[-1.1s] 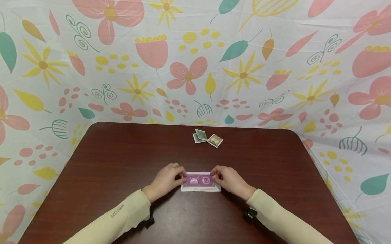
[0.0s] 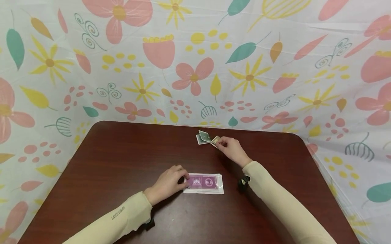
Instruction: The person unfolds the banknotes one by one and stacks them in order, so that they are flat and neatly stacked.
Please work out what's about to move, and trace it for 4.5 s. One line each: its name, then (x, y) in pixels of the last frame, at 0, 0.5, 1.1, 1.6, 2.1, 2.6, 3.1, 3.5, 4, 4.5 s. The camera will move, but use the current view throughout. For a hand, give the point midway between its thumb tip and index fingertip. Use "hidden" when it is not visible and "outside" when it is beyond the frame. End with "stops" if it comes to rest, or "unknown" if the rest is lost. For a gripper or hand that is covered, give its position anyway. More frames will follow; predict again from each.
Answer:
green banknote: (203, 138) (204, 137) (204, 138) (202, 138) (203, 139) (206, 148) (207, 158) (205, 163) (202, 168) (201, 169)
left hand: (195, 182) (195, 183) (195, 182) (195, 182) (195, 183) (196, 183) (196, 181) (197, 177) (200, 169) (200, 168)
right hand: (223, 145) (215, 135) (214, 136) (214, 135) (214, 136) (218, 145) (220, 154) (218, 159) (215, 164) (214, 165)

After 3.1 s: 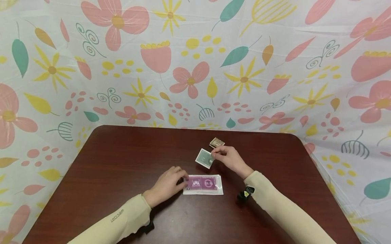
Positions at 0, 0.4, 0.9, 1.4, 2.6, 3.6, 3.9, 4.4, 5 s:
green banknote: (205, 159) (203, 163) (200, 168) (199, 170) (198, 164) (196, 165) (200, 163) (199, 164) (202, 176)
left hand: (194, 182) (195, 178) (198, 170) (198, 169) (199, 161) (196, 160) (193, 159) (192, 161) (196, 175)
right hand: (218, 155) (216, 160) (213, 165) (213, 166) (212, 163) (211, 161) (215, 160) (219, 162) (221, 175)

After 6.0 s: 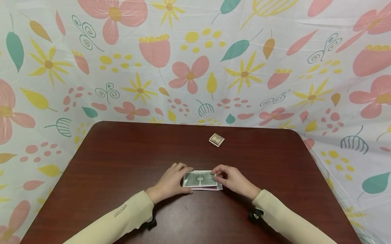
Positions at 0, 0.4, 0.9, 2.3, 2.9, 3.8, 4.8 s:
right hand: (219, 177) (219, 177) (219, 177) (220, 167) (229, 138) (226, 140) (222, 141)

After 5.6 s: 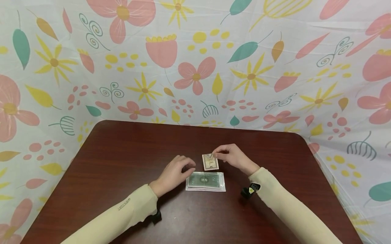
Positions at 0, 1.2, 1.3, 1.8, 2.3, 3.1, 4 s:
tan banknote: (210, 162) (208, 168) (206, 166) (202, 160) (205, 162) (207, 164) (206, 168)
left hand: (201, 168) (207, 168) (206, 167) (202, 163) (204, 163) (205, 159) (200, 166)
right hand: (219, 155) (217, 160) (219, 158) (217, 156) (217, 158) (219, 159) (224, 164)

